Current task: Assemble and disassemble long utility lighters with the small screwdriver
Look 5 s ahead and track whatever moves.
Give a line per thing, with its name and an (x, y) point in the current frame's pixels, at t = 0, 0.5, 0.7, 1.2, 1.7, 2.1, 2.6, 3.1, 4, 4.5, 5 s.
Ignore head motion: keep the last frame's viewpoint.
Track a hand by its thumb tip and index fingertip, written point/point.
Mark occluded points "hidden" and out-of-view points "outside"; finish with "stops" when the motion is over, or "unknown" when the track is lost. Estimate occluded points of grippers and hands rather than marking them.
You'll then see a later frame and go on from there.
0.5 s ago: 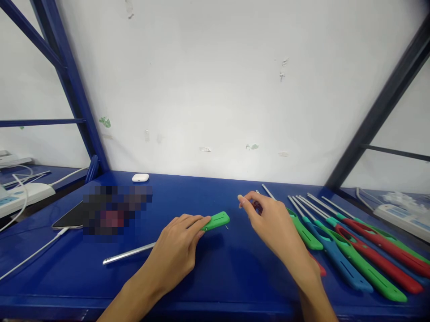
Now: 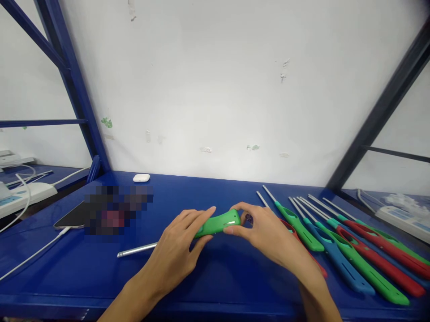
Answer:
green utility lighter body: (215, 224) (222, 207) (226, 209) (226, 208) (231, 214) (241, 220) (246, 222) (262, 230) (278, 216) (250, 214) (232, 208)
small screwdriver with clear and red handle: (246, 219) (264, 211) (264, 210) (265, 208) (265, 222) (265, 234) (265, 252) (280, 255) (297, 243) hidden hidden
left hand: (206, 231)/(215, 208) (201, 223)/(200, 212) (203, 227)/(200, 221) (204, 227)/(202, 228) (215, 242)/(199, 268) (225, 256)/(228, 276) (228, 258)/(221, 293) (253, 275)/(242, 316) (252, 273)/(252, 292) (232, 249)/(229, 252) (204, 236)/(207, 254)
right hand: (226, 226)/(229, 217) (237, 198)/(237, 197) (238, 196)/(238, 200) (240, 194)/(238, 201) (248, 194)/(241, 200) (251, 194)/(249, 198) (247, 189)/(247, 202) (255, 192)/(254, 202) (274, 179)/(281, 197) (253, 188)/(249, 199) (239, 203)/(233, 196)

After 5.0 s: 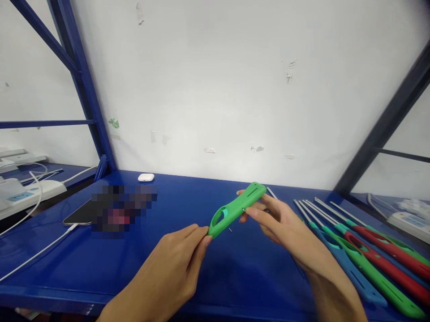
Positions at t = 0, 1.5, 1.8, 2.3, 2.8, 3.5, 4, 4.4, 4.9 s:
green utility lighter body: (235, 209) (226, 221) (220, 227) (212, 231) (213, 233) (214, 230) (223, 222) (230, 219) (226, 222)
green lighter cover half: hidden hidden (234, 220) (248, 215) (246, 212) stops
metal nozzle tube with teal collar and wires: hidden (175, 260) (175, 253) (178, 243) (180, 234) (179, 222) (175, 218) (154, 208) (170, 221)
clear fuel tank: hidden hidden hidden (224, 225) (225, 226) (225, 232) (226, 224) (170, 221) (186, 235)
teal lighter trigger: hidden hidden hidden (198, 241) (201, 240) (105, 238) stops
left hand: (207, 237)/(209, 255) (207, 224)/(204, 252) (203, 225)/(198, 251) (191, 234)/(185, 248) (193, 230)/(196, 239) (198, 214)/(199, 222) (192, 209)/(193, 213) (175, 195)/(176, 199) (191, 206)/(194, 212)
right hand: (243, 205)/(237, 198) (232, 224)/(224, 205) (235, 224)/(226, 212) (245, 216)/(246, 205) (235, 238)/(226, 216) (227, 242)/(219, 217) (230, 228)/(225, 212) (238, 223)/(237, 209) (214, 243)/(215, 219)

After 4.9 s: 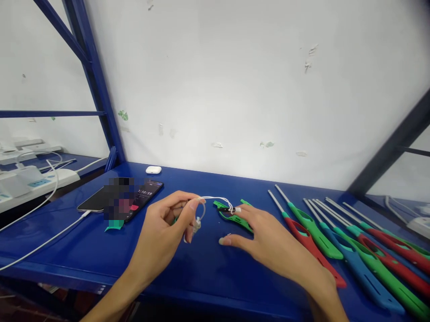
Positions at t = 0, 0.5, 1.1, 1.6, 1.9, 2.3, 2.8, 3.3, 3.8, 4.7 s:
green utility lighter body: (235, 217) (235, 217) (245, 218) (242, 221) (243, 220) (245, 216) (245, 206) stops
metal nozzle tube with teal collar and wires: (178, 213) (169, 208) (195, 211) (175, 217) (175, 217) (175, 217) (203, 201) stops
clear fuel tank: (194, 227) (229, 236) (260, 222) (252, 233) (255, 226) (259, 221) (256, 228) (254, 228) (250, 226) (233, 236)
teal lighter trigger: (114, 224) (114, 224) (114, 224) (115, 227) (116, 229) (142, 235) (164, 218) (181, 205) stops
left hand: (200, 199)/(202, 205) (184, 193)/(185, 200) (199, 216)/(201, 207) (138, 210)/(146, 208) (121, 230)/(127, 227) (145, 233)/(152, 224) (188, 206)/(195, 202) (232, 261)/(244, 237) (191, 238)/(203, 217) (199, 218)/(208, 223)
right hand: (221, 237)/(222, 214) (221, 247)/(230, 257) (252, 227)/(259, 238) (244, 243)/(242, 239) (249, 233)/(246, 231) (252, 223)/(255, 229) (250, 232)/(254, 240) (249, 236)/(250, 239) (242, 230)/(256, 243) (230, 239)/(229, 247)

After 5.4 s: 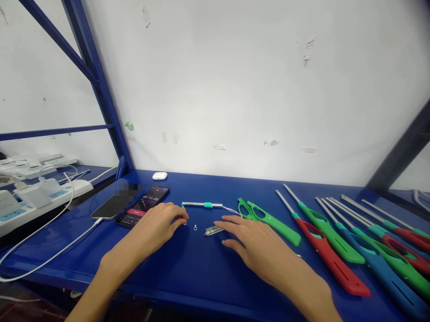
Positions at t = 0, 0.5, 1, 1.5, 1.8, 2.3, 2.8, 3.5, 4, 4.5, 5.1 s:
clear fuel tank: (215, 231) (215, 238) (218, 238) (218, 219) (218, 216) (218, 217) (216, 216) (221, 213) (221, 211) (217, 211) (210, 218)
left hand: (184, 217)/(188, 222) (192, 224)/(197, 228) (197, 220)/(201, 228) (209, 206)/(209, 211) (213, 207)/(211, 211) (213, 207)/(207, 207) (210, 207)/(207, 212) (211, 207)/(212, 209) (211, 208)/(210, 207) (206, 213)/(213, 210) (204, 205)/(206, 206)
right hand: (228, 241)/(215, 225) (223, 246)/(212, 237) (225, 239)/(224, 240) (222, 222)/(221, 222) (222, 221)/(223, 220) (222, 221)/(222, 220) (221, 221)/(220, 219) (221, 217)/(220, 211) (224, 214)/(220, 209) (225, 215)/(217, 211) (221, 218)/(214, 203)

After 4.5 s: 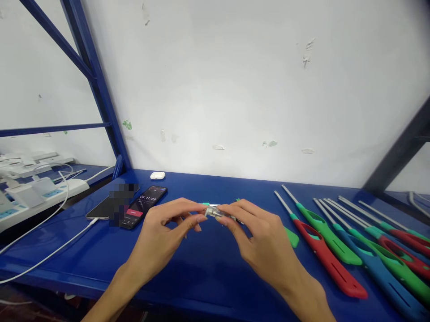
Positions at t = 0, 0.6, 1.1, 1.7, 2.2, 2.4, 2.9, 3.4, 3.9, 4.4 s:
clear fuel tank: (215, 212) (208, 219) (175, 215) (176, 219) (176, 219) (174, 218) (176, 220) (175, 222) stops
left hand: (204, 213)/(211, 211) (202, 205)/(203, 206) (181, 207)/(178, 211) (183, 208)/(180, 212) (182, 211)/(181, 214) (181, 210)/(184, 210) (180, 219)/(184, 215) (178, 214)/(182, 214) (178, 221)/(182, 224) (182, 216)/(185, 219)
right hand: (223, 216)/(215, 212) (219, 219)/(212, 204) (221, 217)/(215, 197) (221, 218)/(215, 201) (220, 217)/(213, 207) (223, 216)/(217, 205) (237, 202)/(240, 192) (252, 205)/(243, 184) (255, 208)/(242, 185) (244, 210)/(226, 186)

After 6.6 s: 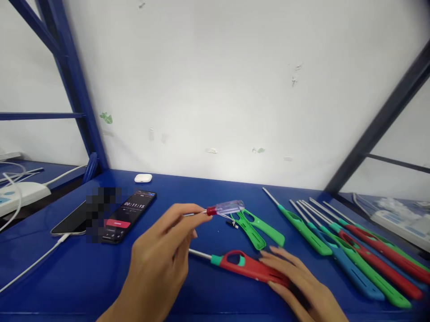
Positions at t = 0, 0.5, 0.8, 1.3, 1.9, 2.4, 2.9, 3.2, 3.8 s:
red utility lighter: (254, 269) (250, 257) stops
small screwdriver with clear and red handle: (215, 210) (299, 240) (302, 241) (294, 237) (284, 232) (284, 235) (284, 232) (280, 232) hidden
left hand: (188, 223)/(211, 219) (250, 259)/(257, 237) (229, 262)/(245, 251) (231, 260)/(251, 252) (225, 261)/(249, 252) (223, 264)/(249, 251) (228, 261)/(248, 251) (227, 261)/(248, 251) (231, 259)/(248, 256)
right hand: (277, 287)/(264, 266) (315, 224)/(302, 232) (311, 222)/(301, 231) (305, 223)/(296, 233) (286, 227)/(278, 224) (283, 230)/(283, 226) (290, 229)/(283, 213) (283, 231)/(277, 218) (281, 233)/(291, 232)

